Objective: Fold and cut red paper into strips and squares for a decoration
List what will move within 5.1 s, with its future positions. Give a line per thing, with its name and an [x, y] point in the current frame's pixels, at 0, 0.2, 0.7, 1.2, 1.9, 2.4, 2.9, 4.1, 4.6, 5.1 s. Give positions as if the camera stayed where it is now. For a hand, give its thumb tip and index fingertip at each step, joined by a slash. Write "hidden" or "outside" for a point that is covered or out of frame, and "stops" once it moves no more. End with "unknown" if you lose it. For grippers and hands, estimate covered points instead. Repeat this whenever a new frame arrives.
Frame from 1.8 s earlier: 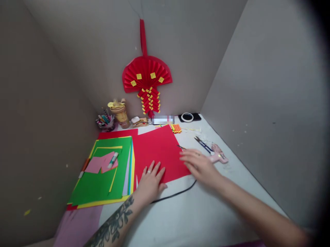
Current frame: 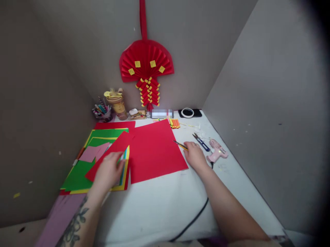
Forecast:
large red paper sheet: [156, 150] [156, 150] [159, 149] [171, 121] [167, 113] [163, 114] [164, 113] [162, 117] [159, 121] [158, 120]
red paper strip: [109, 155] [89, 162] stops
yellow craft knife: [182, 145] [185, 140] [200, 151] stops
left hand: [123, 159]/[122, 154] [143, 171]/[145, 170] [138, 163]/[138, 159] [142, 148]/[139, 139] [137, 136]/[138, 127] [140, 135]/[139, 128] [140, 137]/[139, 130] [146, 138]/[144, 131] [137, 135]/[121, 113] [138, 139]/[137, 131]
right hand: [187, 149]/[184, 144] [189, 148]/[185, 143] [178, 152]/[179, 150] [206, 140]/[206, 137] [193, 131]/[190, 121] [188, 135]/[184, 127] [189, 134]/[186, 127] [208, 119]/[194, 116] [185, 137]/[182, 126] [186, 137]/[185, 127]

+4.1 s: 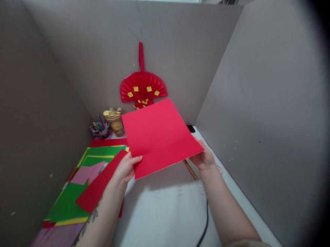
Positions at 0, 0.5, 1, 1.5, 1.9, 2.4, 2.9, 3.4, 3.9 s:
large red paper sheet: [159, 136] [157, 140] [155, 139] [156, 134] [155, 143] [164, 153] [166, 170] [163, 170] [160, 163]
left hand: [144, 157]/[142, 149] [135, 156]/[120, 134] [136, 159]/[135, 150] [137, 159]/[133, 144] [131, 153]/[130, 148] [155, 176]/[159, 173] [158, 183]/[164, 176] [154, 176]/[158, 175] unknown
right hand: [200, 140]/[188, 135] [181, 156]/[177, 145] [182, 156]/[180, 146] [185, 152]/[184, 141] [190, 149]/[189, 148] [178, 166]/[169, 164] [176, 173]/[167, 173] [177, 170]/[168, 171] [202, 146]/[200, 148]

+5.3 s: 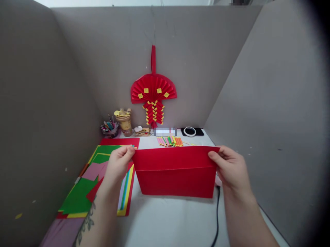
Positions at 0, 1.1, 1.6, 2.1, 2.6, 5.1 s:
large red paper sheet: [175, 172] [164, 171] [163, 153] [173, 161] [168, 164] hidden
yellow craft knife: [204, 170] [204, 170] hidden hidden hidden [192, 162]
left hand: [135, 148]/[136, 155] [144, 152]/[144, 148] [148, 164]/[153, 157] [155, 169]/[159, 165] [150, 171]/[154, 171] unknown
right hand: [209, 151]/[211, 155] [197, 152]/[196, 154] [196, 168]/[190, 167] [199, 163]/[189, 162] [197, 164]/[190, 165] [194, 166]/[191, 165]

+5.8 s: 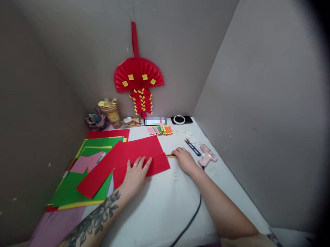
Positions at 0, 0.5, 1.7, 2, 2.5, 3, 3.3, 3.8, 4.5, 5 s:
large red paper sheet: [143, 154] [145, 145] [138, 143] [136, 143] [134, 145] [132, 146] [132, 146] [132, 146] stops
yellow craft knife: [172, 156] [176, 160] [178, 162] [177, 162] [178, 163] [176, 164] [176, 164] [177, 165] [169, 165] [160, 168]
left hand: [147, 175]/[150, 159] [150, 164]/[153, 155] [150, 163]/[154, 157] unknown
right hand: [178, 156]/[172, 155] [182, 159]/[176, 159] [184, 163]/[178, 162] [185, 164]/[179, 163] [184, 165]/[178, 164] [183, 164]/[178, 165] [183, 165]/[178, 167] [183, 167]/[177, 166] [178, 168]/[171, 167] [169, 171]/[164, 171]

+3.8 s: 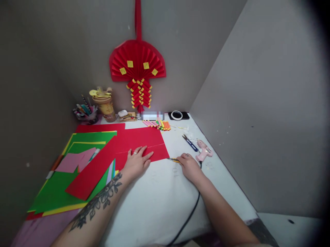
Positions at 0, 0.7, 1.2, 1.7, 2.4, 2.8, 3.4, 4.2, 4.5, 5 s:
large red paper sheet: [144, 143] [144, 144] [143, 146] [143, 151] [145, 153] [141, 156] [135, 163] [137, 161] stops
red paper strip: [93, 170] [93, 170] [93, 170] [93, 170] [93, 170] [93, 170] [93, 170] [93, 170] [93, 170] [92, 179]
red paper strip: hidden hidden hidden hidden hidden hidden hidden [148, 158] [114, 143] [97, 170]
yellow craft knife: [176, 161] [168, 161] [160, 165] [164, 163] [165, 162] [161, 166] [139, 181] [177, 145] [176, 148] [181, 158]
right hand: [182, 162]/[176, 162] [177, 164]/[170, 163] [168, 167]/[163, 166] [170, 163]/[165, 162] [170, 162]/[165, 161] [167, 165]/[162, 165] [149, 179]/[145, 179] [179, 148]/[178, 142] [179, 150]/[179, 142] [158, 161]/[156, 152]

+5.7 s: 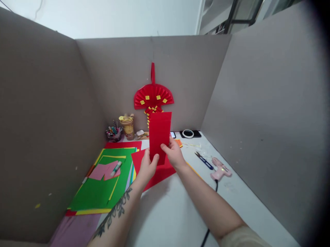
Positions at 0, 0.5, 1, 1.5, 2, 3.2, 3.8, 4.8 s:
red paper strip: [160, 139] [159, 148] [159, 153] [154, 155] [152, 153] [163, 144] [157, 148] [159, 145]
red paper strip: [160, 137] [160, 149] [159, 154] [155, 156] [153, 154] [164, 144] [157, 148] [159, 144]
left hand: [159, 155]/[157, 147] [156, 150]/[156, 145] [148, 149]/[154, 146] [142, 147]/[151, 144] [140, 148]/[149, 144] [160, 154]/[163, 150] [156, 153]/[157, 148] [154, 151]/[155, 151]
right hand: [161, 144]/[161, 138] [161, 144]/[160, 139] [165, 149]/[162, 147] [166, 153]/[159, 153] [165, 154]/[158, 155] [165, 143]/[164, 142] [163, 149]/[163, 150] [165, 146]/[166, 151]

